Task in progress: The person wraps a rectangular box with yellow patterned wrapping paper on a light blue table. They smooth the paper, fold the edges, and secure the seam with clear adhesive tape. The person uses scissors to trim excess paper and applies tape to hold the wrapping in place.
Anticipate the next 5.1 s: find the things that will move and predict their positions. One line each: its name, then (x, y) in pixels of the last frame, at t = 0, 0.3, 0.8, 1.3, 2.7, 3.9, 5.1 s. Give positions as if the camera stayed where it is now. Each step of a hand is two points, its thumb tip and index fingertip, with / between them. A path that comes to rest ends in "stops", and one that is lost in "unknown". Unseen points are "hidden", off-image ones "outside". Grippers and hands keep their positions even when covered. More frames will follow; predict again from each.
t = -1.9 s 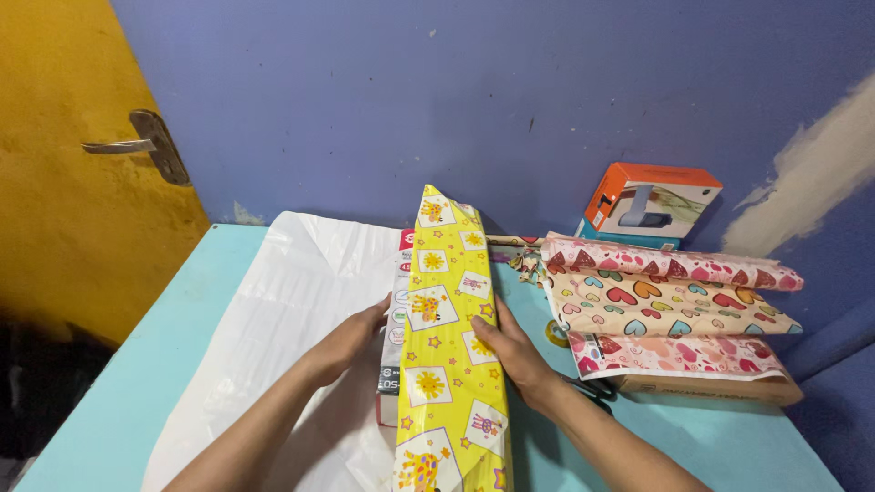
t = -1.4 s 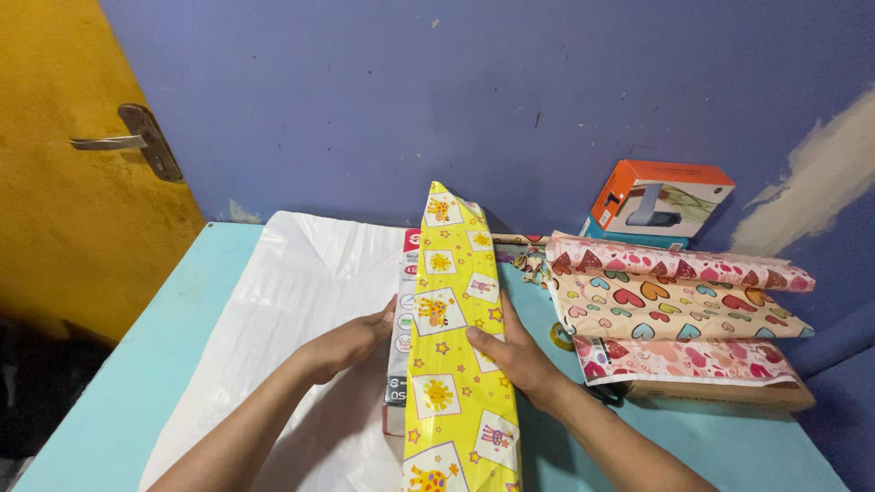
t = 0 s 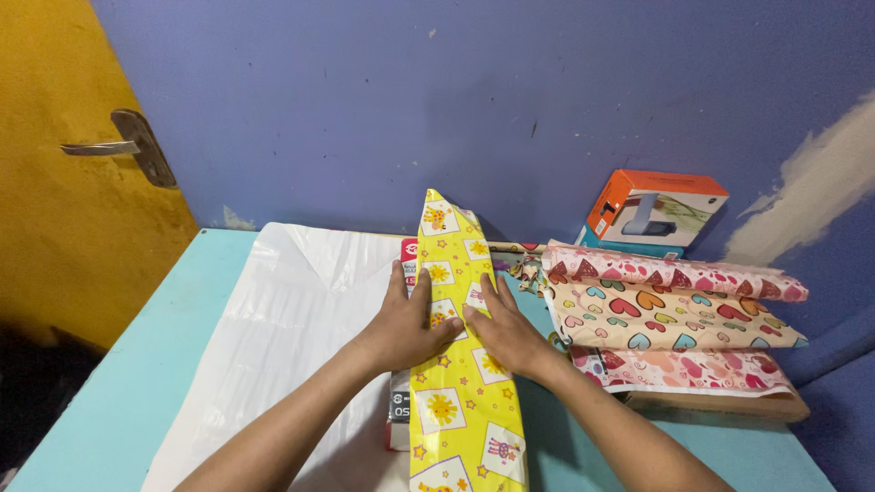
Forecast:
yellow patterned wrapping paper: (462, 355) (459, 354) (457, 356) (463, 362) (454, 338) (458, 345) (462, 347)
left hand: (460, 326)/(417, 273) (447, 322)/(426, 279) (442, 307)/(433, 277) (441, 314)/(438, 294) (432, 303)/(430, 278) (434, 316)/(418, 289) (433, 326)/(428, 261)
right hand: (465, 314)/(472, 283) (457, 269)/(477, 239) (475, 362)/(483, 309) (507, 467)/(466, 428) (433, 299)/(439, 242) (448, 372)/(450, 288) (472, 368)/(486, 299)

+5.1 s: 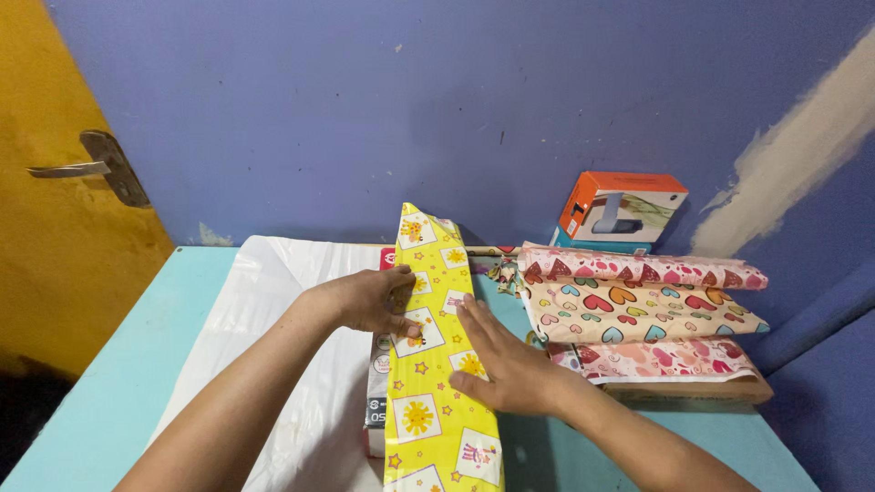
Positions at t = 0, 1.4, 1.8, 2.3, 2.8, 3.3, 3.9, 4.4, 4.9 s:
small yellowish tape roll: (535, 339) (501, 304) (479, 305) (474, 307) (470, 313) (473, 306) (473, 303) (477, 304) (484, 306)
left hand: (417, 340)/(410, 275) (438, 318)/(436, 278) (480, 327)/(473, 285) (459, 309)/(459, 300) (482, 333)/(461, 300) (464, 304)/(461, 287) (478, 327)/(457, 285) (471, 307)/(467, 288) (486, 352)/(474, 289)
right hand: (457, 380)/(469, 310) (511, 322)/(503, 315) (491, 327)/(486, 317) (480, 330)/(476, 315) (490, 317)/(471, 323) (487, 326)/(469, 312) (490, 313)/(476, 323) (487, 325)/(471, 311) (491, 312)/(477, 317)

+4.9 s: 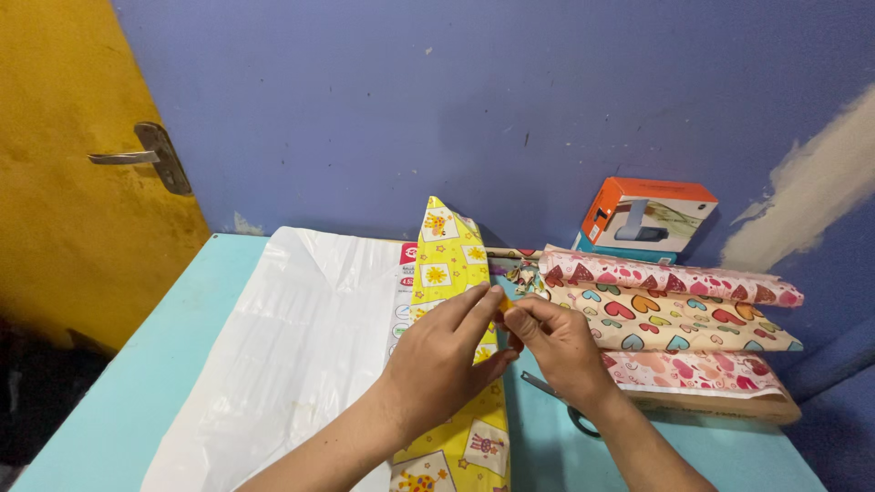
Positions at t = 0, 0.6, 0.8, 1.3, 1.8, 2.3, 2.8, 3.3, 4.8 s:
small yellowish tape roll: (505, 309) (492, 311) (493, 316) (507, 330) (503, 343) (505, 346) (502, 344) (507, 349) (510, 352)
left hand: (505, 354)/(496, 291) (491, 318)/(488, 305) (478, 307)/(491, 323) (490, 330)/(482, 326) (487, 342)/(495, 342) (502, 353)/(480, 356) (492, 347)/(481, 349) (491, 351)/(495, 350) (499, 352)/(498, 354)
right hand: (510, 317)/(495, 321) (508, 333)/(489, 318) (510, 334)/(492, 324) (506, 344)/(496, 328) (512, 353)/(511, 332) (506, 357)/(501, 337) (509, 359)/(503, 332) (513, 359)/(510, 337) (517, 362)/(512, 339)

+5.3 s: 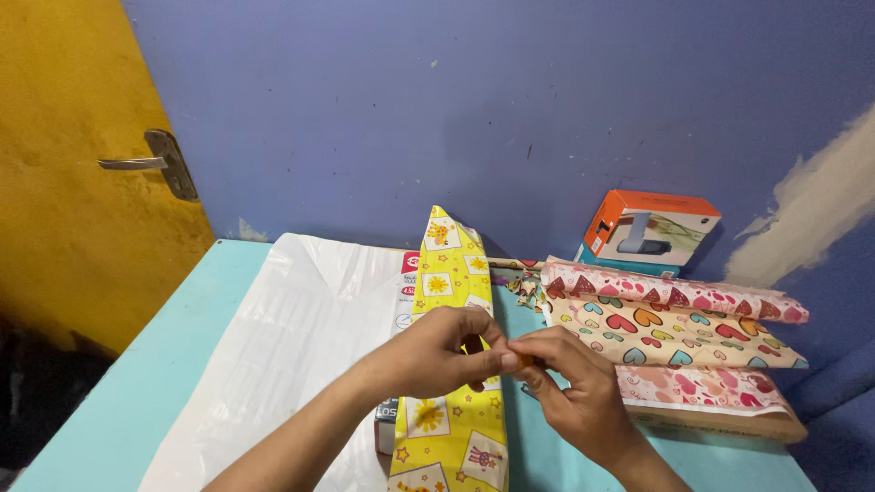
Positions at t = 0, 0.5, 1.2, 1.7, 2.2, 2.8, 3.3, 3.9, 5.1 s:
small yellowish tape roll: (520, 359) (517, 366) (518, 365) (530, 340) (525, 331) (518, 330) (494, 316) (454, 306) (424, 307)
left hand: (513, 363)/(496, 365) (501, 362)/(495, 361) (501, 360)/(502, 363) (509, 348)/(517, 343) (507, 335)/(505, 304) (492, 324)/(494, 285) (472, 304)/(462, 270) (427, 302)/(409, 282) (392, 311)/(379, 302)
right hand: (514, 370)/(514, 349) (513, 372)/(517, 353) (520, 374)/(524, 353) (525, 355)/(549, 327) (514, 355)/(529, 334) (519, 353)/(522, 335) (494, 340)/(497, 318) (467, 306)/(458, 317) (407, 290)/(431, 314)

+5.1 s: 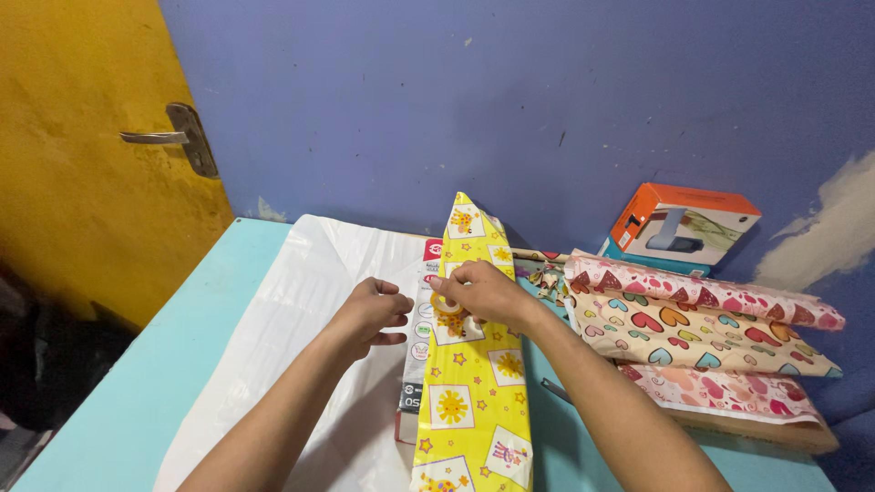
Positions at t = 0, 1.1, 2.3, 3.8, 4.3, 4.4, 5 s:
left hand: (412, 303)/(398, 293) (415, 309)/(412, 302) (440, 333)/(440, 289) (435, 300)/(446, 294) (437, 308)/(434, 287) (439, 307)/(439, 291) (447, 305)/(439, 294)
right hand: (431, 282)/(454, 308) (439, 288)/(457, 311) (444, 301)/(461, 308) (434, 303)/(466, 303) (450, 290)/(464, 304) (450, 291)/(464, 305) (446, 297)/(464, 305)

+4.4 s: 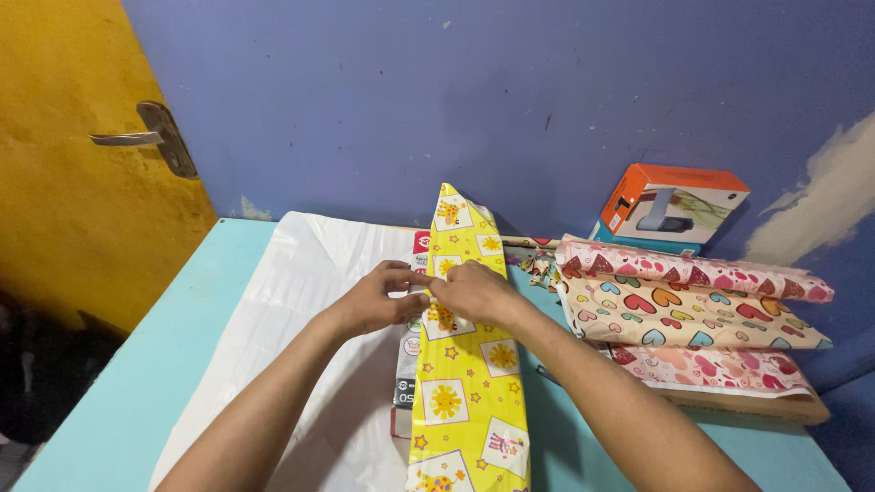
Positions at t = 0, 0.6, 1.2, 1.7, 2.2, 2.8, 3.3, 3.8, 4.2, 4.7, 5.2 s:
small yellowish tape roll: hidden hidden hidden (449, 297) (449, 297) (449, 297) (449, 297) (444, 291) (447, 293) (446, 292) (448, 277)
black-handled scissors: (544, 373) (544, 373) (544, 373) (544, 373) (588, 408) (569, 386) (462, 367) (436, 353) (431, 347) (433, 346) (441, 345)
left hand: (427, 299)/(427, 282) (434, 297)/(427, 285) (430, 301)/(430, 289) (431, 302)/(434, 285) (410, 298)/(421, 270) (416, 323)/(419, 293) (408, 303)/(420, 284) (416, 301)/(422, 288) (408, 305)/(426, 290) (416, 308)/(429, 291) (438, 281)/(429, 279)
right hand: (437, 282)/(453, 295) (433, 288)/(453, 296) (436, 286)/(460, 300) (502, 297)/(510, 301) (623, 424)/(612, 418) (580, 411)/(567, 386) (461, 389)/(482, 369) (436, 369)/(465, 355) (429, 361)/(457, 346) (431, 358)/(452, 342) (438, 358)/(461, 344)

